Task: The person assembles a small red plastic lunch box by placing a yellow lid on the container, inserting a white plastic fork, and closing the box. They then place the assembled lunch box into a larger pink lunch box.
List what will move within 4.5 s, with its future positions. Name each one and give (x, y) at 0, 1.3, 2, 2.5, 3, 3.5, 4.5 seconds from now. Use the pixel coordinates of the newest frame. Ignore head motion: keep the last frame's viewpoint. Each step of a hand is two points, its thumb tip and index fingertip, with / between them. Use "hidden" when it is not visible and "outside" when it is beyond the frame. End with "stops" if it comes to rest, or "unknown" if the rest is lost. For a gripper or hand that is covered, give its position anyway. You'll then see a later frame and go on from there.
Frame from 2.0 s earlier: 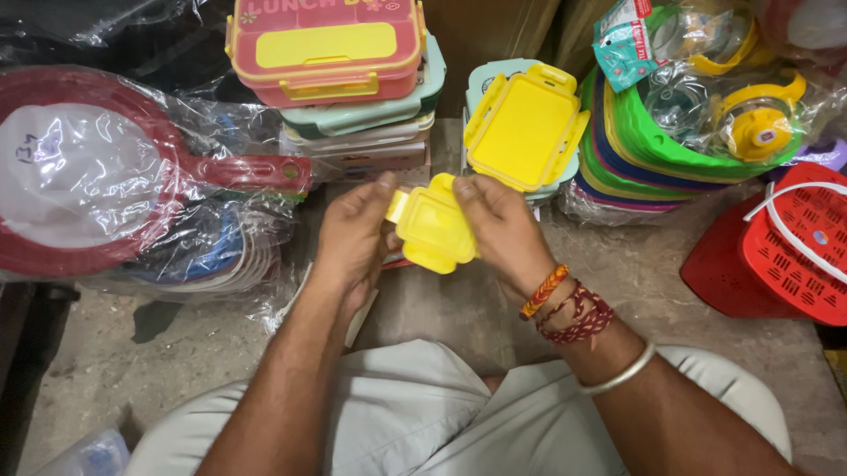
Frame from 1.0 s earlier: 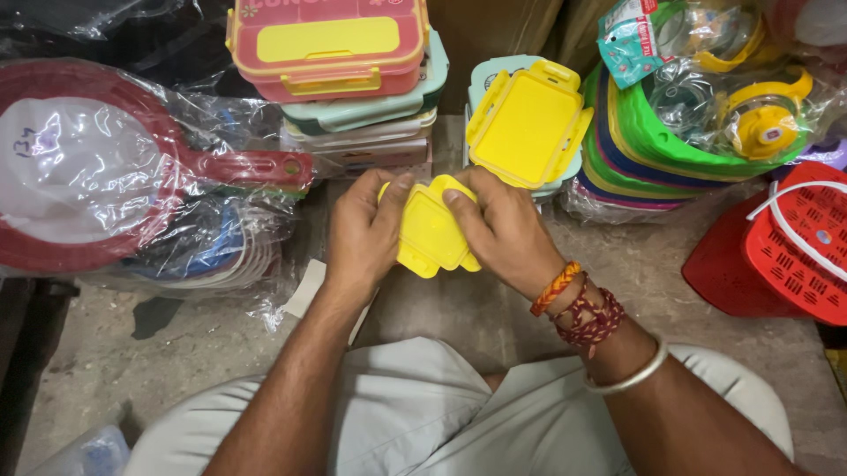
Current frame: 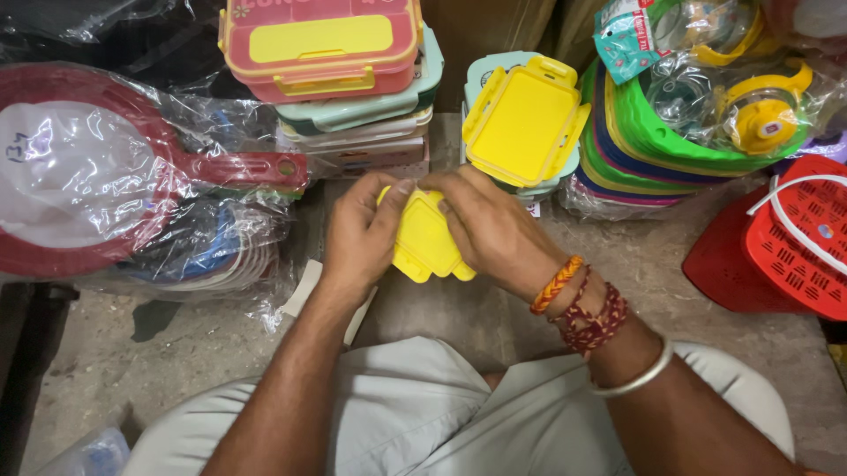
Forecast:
small yellow clip lid: (425, 234) (402, 203) (417, 205) (413, 200) (423, 227) (427, 207) (414, 214)
left hand: (406, 186)/(410, 195) (357, 173)/(358, 184) (392, 187)/(386, 192) (382, 182)/(387, 173) (406, 188)/(421, 209) (404, 189)/(374, 182) (380, 188)/(408, 189)
right hand: (444, 211)/(427, 183) (456, 198)/(440, 187) (459, 192)/(447, 190) (442, 206)/(438, 189) (451, 195)/(444, 208) (454, 191)/(464, 192) (422, 232)/(437, 175)

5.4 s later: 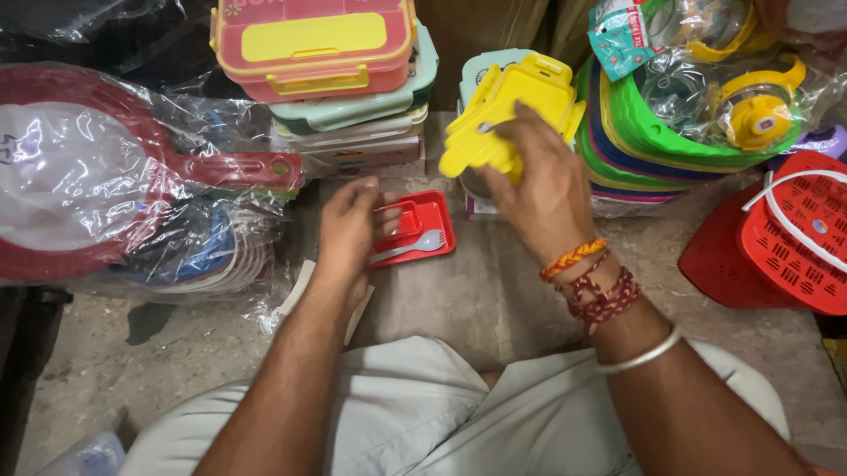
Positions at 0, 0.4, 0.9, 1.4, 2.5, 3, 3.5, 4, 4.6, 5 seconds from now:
small yellow clip lid: (486, 138) (526, 125) (519, 121) stops
small red plastic container: (401, 219) (401, 219) (411, 216) (412, 184) (406, 204) (399, 186) (407, 171) (397, 198) (401, 192) (408, 202)
left hand: (374, 184)/(382, 177) (386, 237)/(387, 229) (394, 225)/(393, 210) (392, 180)/(420, 173) (381, 184)/(408, 163) (372, 176)/(390, 144) (405, 186)/(382, 131) (351, 166)/(403, 165) (358, 164)/(406, 172) (377, 174)/(405, 150)
right hand: (486, 168)/(499, 132) (495, 179)/(521, 139) (433, 221)/(426, 192) (408, 230)/(411, 196) (403, 259)/(384, 219) (403, 229)/(402, 208) (418, 220)/(410, 201) (411, 239)/(407, 217) (420, 249)/(403, 226) (393, 257)/(389, 222)

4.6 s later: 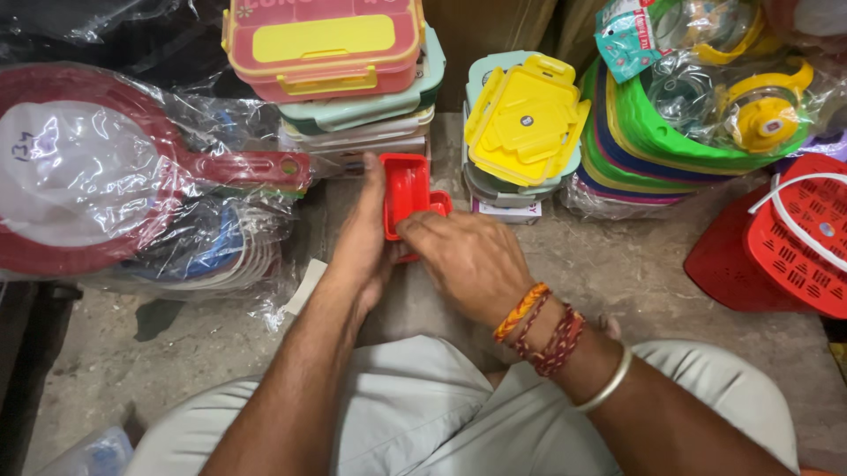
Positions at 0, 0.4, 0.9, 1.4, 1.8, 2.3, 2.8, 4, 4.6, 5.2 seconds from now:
small red plastic container: (406, 193) (413, 203) (398, 207) (422, 184) (421, 181) (422, 182) (422, 197) (436, 178) (416, 199) (426, 183)
left hand: (364, 164)/(412, 173) (382, 174)/(410, 151) (331, 168)/(423, 180) (392, 175)/(407, 179) (404, 181)/(414, 195) (387, 183)/(419, 177) (403, 184)/(429, 183) (414, 209)/(436, 207) (408, 189)/(422, 177) (433, 195)/(444, 197)
right hand: (425, 250)/(407, 227) (397, 257)/(394, 223) (413, 253)/(393, 232) (447, 181)/(444, 162) (423, 211)/(432, 160) (423, 228)/(423, 172) (415, 218)/(432, 155) (444, 222)/(447, 147) (427, 250)/(421, 157) (439, 227)/(434, 161)

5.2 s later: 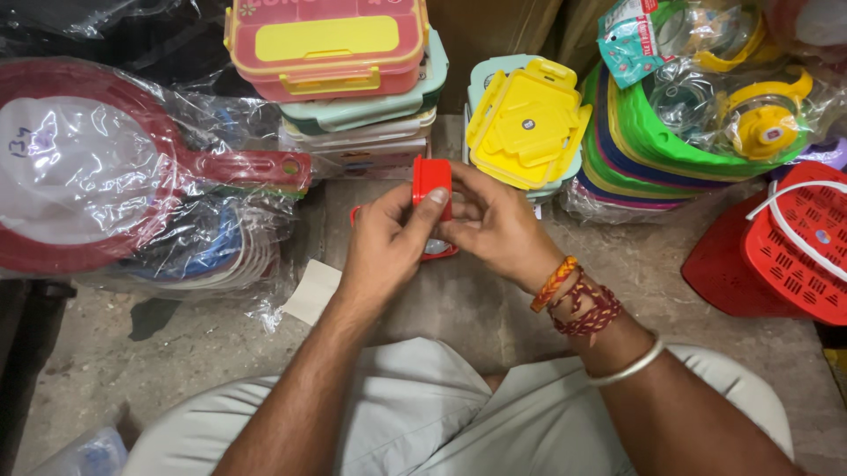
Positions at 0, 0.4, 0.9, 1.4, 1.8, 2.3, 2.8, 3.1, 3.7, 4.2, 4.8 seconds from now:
small red plastic container: (431, 184) (426, 210) (438, 187) (424, 203) (423, 195) (439, 187) (419, 214) (405, 197) (390, 214) (390, 217) (432, 197)
left hand: (439, 196)/(449, 198) (407, 179)/(431, 205) (431, 196)/(437, 208) (425, 187)/(436, 188) (421, 189)/(439, 190) (422, 189)/(436, 203) (411, 185)/(422, 196) (383, 172)/(403, 168) (358, 174)/(394, 170) (365, 175)/(404, 176) (412, 184)/(410, 155)
right hand: (444, 227)/(440, 162) (451, 229)/(428, 175) (439, 229)/(445, 161) (424, 254)/(424, 169) (436, 233)/(436, 172) (431, 230)/(450, 162) (440, 251)/(423, 169) (424, 258)/(404, 185) (387, 291)/(397, 186) (377, 302)/(388, 191) (442, 212)/(435, 194)

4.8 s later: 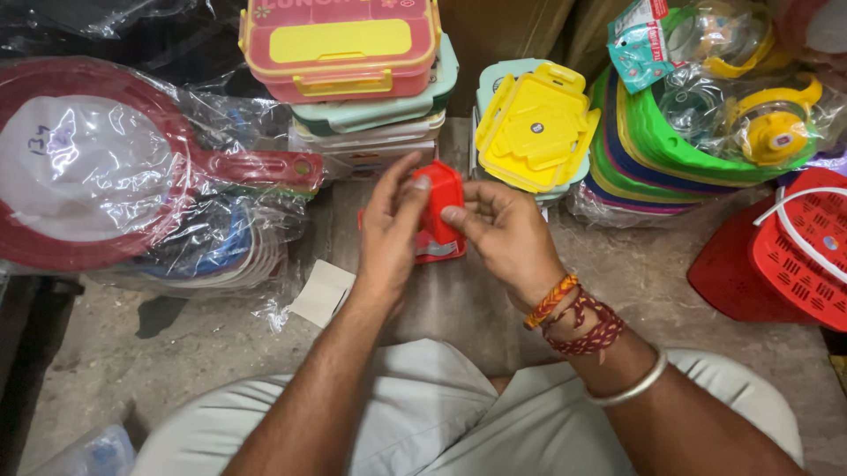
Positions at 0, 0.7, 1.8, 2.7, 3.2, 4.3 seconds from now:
small red plastic container: (439, 200) (419, 203) (502, 136) (520, 127) stops
white plastic spork: (434, 249) (434, 249) (434, 249) (434, 249) (427, 250) (445, 197)
left hand: (420, 186)/(418, 157) (381, 176)/(407, 179) (373, 170)/(410, 185) (409, 244)/(409, 242) (401, 248)/(402, 249) (440, 198)/(439, 191)
right hand: (449, 214)/(443, 196) (419, 253)/(418, 220) (523, 174)/(508, 152) (467, 220)/(445, 200) (458, 233)/(440, 215) (447, 215)/(448, 237)

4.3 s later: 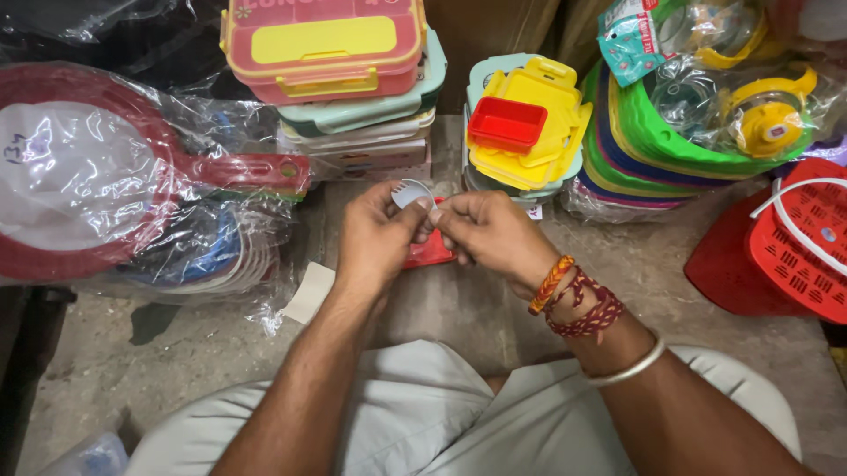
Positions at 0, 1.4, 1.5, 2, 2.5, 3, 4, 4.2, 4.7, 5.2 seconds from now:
white plastic spork: (423, 201) (413, 182) (414, 183) (432, 196) (421, 211) (418, 202) (418, 175) (419, 167) (439, 151) (441, 155)
left hand: (427, 199)/(427, 192) (372, 173)/(390, 169) (352, 174)/(387, 173) (409, 189)/(419, 184) (380, 171)/(396, 191) (400, 189)/(399, 169) (384, 173)/(384, 162) (373, 171)/(371, 156) (378, 174)/(372, 142) (375, 167)/(383, 160)
right hand: (434, 216)/(436, 239) (460, 216)/(452, 199) (465, 214)/(459, 199) (450, 212)/(439, 221) (441, 226)/(428, 222) (437, 216)/(433, 199) (466, 196)/(457, 200) (483, 184)/(471, 177) (512, 145)/(510, 130) (517, 140)/(514, 138)

